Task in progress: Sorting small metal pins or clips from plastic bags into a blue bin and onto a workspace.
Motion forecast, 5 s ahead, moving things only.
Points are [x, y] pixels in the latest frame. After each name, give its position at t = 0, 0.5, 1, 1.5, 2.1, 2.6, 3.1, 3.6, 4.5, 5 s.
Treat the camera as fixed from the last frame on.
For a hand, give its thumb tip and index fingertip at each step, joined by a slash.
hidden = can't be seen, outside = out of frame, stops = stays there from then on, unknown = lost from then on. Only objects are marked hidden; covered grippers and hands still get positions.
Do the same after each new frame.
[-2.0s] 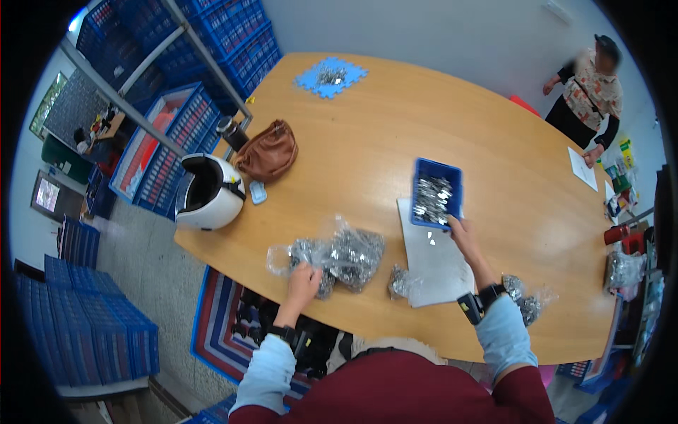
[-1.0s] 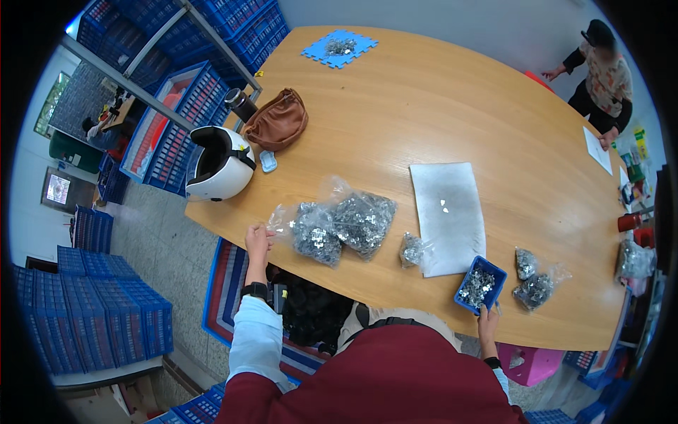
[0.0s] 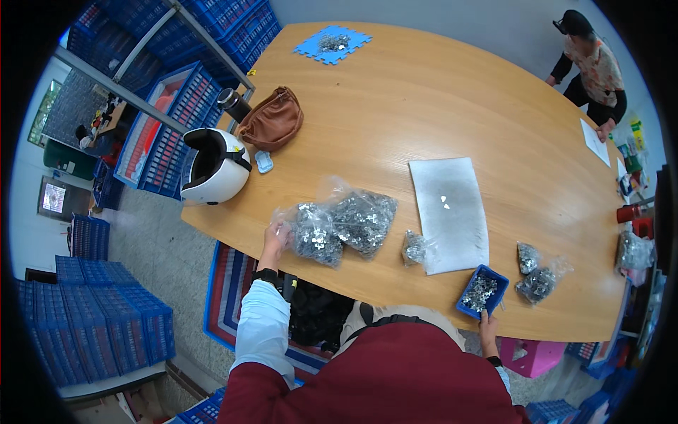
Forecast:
left hand: [291, 228]/[286, 222] [278, 234]/[281, 229] [282, 233]/[283, 231] [281, 236]/[282, 232] [270, 243]/[262, 229] [265, 241]/[259, 228] [277, 204]/[275, 200] [351, 208]/[344, 201] [299, 197]/[304, 196] [299, 204]/[301, 191]

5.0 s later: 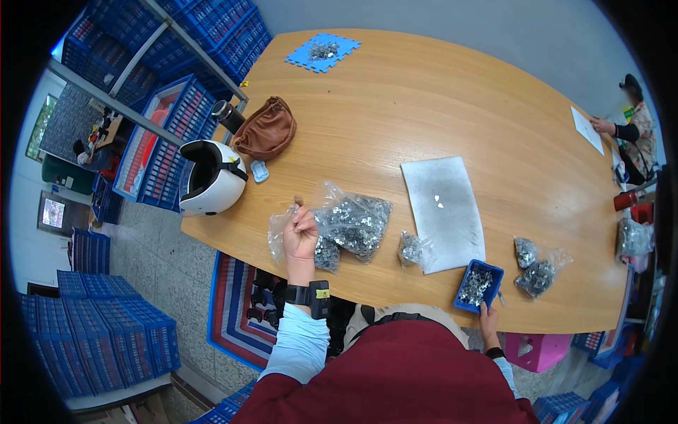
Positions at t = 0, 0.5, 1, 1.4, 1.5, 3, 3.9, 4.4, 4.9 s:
small blue plastic bin: [479, 286] [478, 286] [488, 280] [488, 280] [488, 280] [488, 280] [476, 286] [476, 287] [491, 262]
largest clear bag of metal clips: [358, 224] [358, 224] [358, 224] [358, 224] [358, 224] [358, 224] [351, 220] [348, 223] [377, 230]
left hand: [295, 210]/[296, 197] [287, 198]/[291, 194] [330, 206]/[330, 201] [405, 227]/[407, 223] [406, 228]/[409, 226] [382, 229]/[385, 231] [325, 207]/[326, 207] [310, 209]/[298, 205] [357, 210]/[351, 218]
right hand: [483, 304]/[481, 311] [482, 303]/[481, 311] [497, 288]/[497, 287] [417, 245]/[418, 237] [417, 242]/[416, 233] [451, 240]/[451, 234] [490, 296]/[493, 294] [481, 303]/[484, 305] [513, 277]/[510, 274]

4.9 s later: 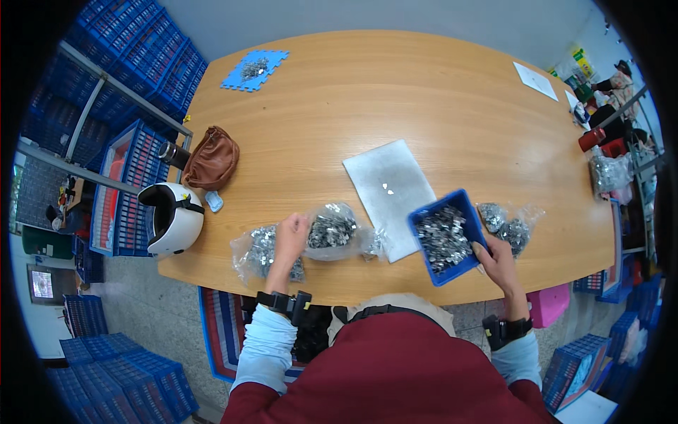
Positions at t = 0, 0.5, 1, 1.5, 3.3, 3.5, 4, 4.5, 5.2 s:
small blue plastic bin: [448, 236] [349, 231] [316, 220] [281, 205] [437, 219] [444, 252] [438, 258] stops
largest clear bag of metal clips: [333, 231] [330, 237] [326, 237] [324, 230] [328, 225] [324, 223] [324, 230] [315, 235] [288, 249]
left hand: [306, 217]/[302, 226] [323, 207]/[322, 218] [316, 200]/[315, 209] [300, 193]/[300, 199] [304, 214]/[301, 219] [306, 214]/[298, 216] [297, 222]/[295, 227] [282, 224]/[283, 230] [262, 262]/[263, 268]
right hand: [477, 246]/[475, 243] [393, 215]/[394, 214] [354, 204]/[357, 205] [327, 205]/[328, 206] [461, 233]/[460, 231] [463, 266]/[466, 258] [410, 210]/[412, 207] [388, 198]/[390, 196] [385, 195]/[389, 191]

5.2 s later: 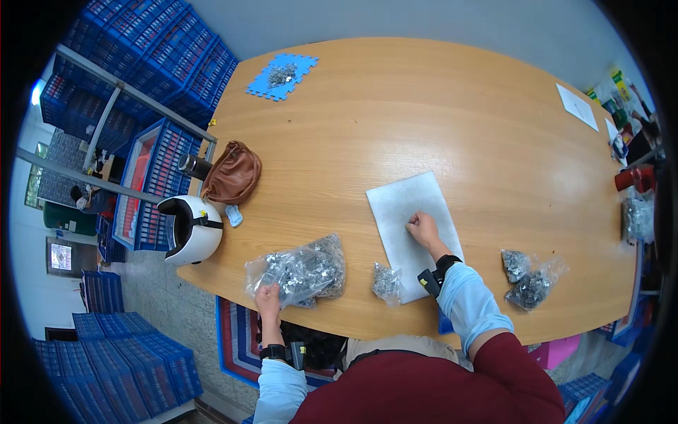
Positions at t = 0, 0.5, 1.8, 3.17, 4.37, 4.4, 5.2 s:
largest clear bag of metal clips: [304, 271] [304, 268] [304, 267] [304, 264] [303, 266] [303, 266] [304, 257]
left hand: [276, 284]/[277, 289] [268, 281]/[263, 282] [293, 304]/[298, 311] [253, 279]/[256, 278] [254, 279]/[250, 277] [255, 278]/[251, 276] [259, 256]/[261, 255]
right hand: [409, 226]/[413, 223] [437, 259]/[440, 258] [433, 261]/[435, 261] [459, 240]/[462, 233] [452, 233]/[452, 227] [450, 232]/[451, 226] [457, 275]/[452, 284]

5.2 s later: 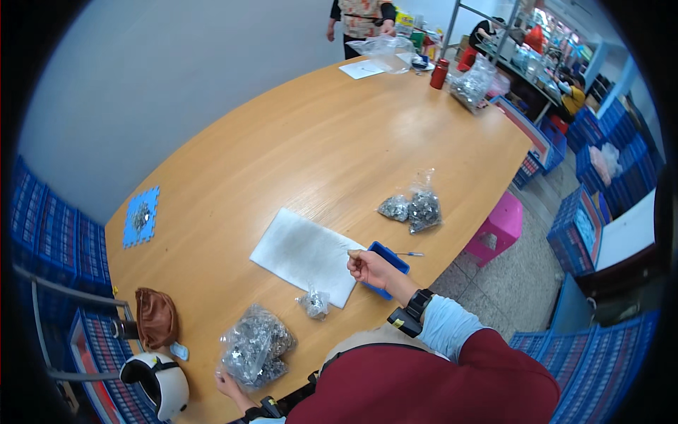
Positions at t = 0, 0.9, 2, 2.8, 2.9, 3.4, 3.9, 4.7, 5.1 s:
small clear bag of metal clips: [394, 208] [394, 208] [391, 210] [383, 232] [374, 240] [351, 231] [326, 264] stops
left hand: [223, 369]/[224, 367] [221, 373]/[225, 371] [320, 330]/[293, 315] [296, 303]/[295, 300] [296, 305]/[295, 302] [294, 305]/[297, 302] [304, 308]/[307, 308] [308, 315]/[297, 312] [309, 304]/[299, 298]
right hand: [351, 252]/[355, 260] [390, 262]/[399, 271] [400, 215]/[407, 194] [392, 229]/[390, 224] [383, 240]/[380, 235] [360, 234]/[357, 230] [333, 267]/[334, 268] [404, 228]/[405, 230] [382, 229]/[384, 230]

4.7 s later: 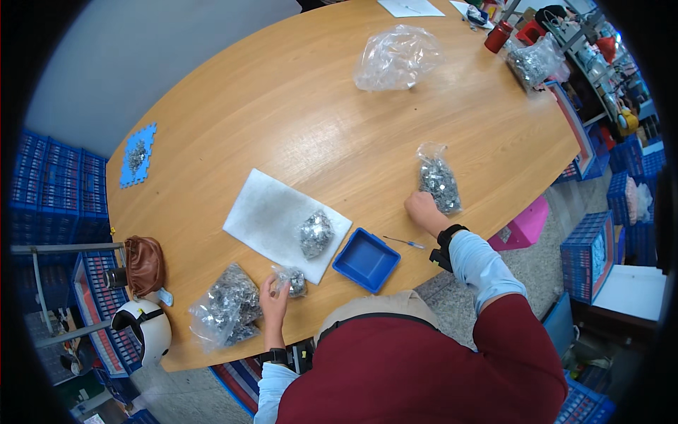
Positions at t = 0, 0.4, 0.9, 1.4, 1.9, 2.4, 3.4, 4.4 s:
medium clear bag of metal clips: [439, 182] [439, 182] [439, 182] [433, 188] [435, 187] [426, 199] [362, 222] [372, 224]
left hand: [287, 284]/[277, 277] [283, 283]/[275, 273] [319, 247]/[344, 246] [310, 253]/[333, 253] [309, 264]/[323, 263] [342, 245]/[345, 258] [344, 218]/[339, 218] [363, 213]/[357, 232]
right hand: [413, 206]/[414, 209] [384, 210]/[386, 210] [347, 272]/[343, 265] [426, 155]/[433, 146] [440, 155]/[445, 159] [446, 185]/[445, 188] [378, 208]/[379, 210] [391, 215]/[384, 218]

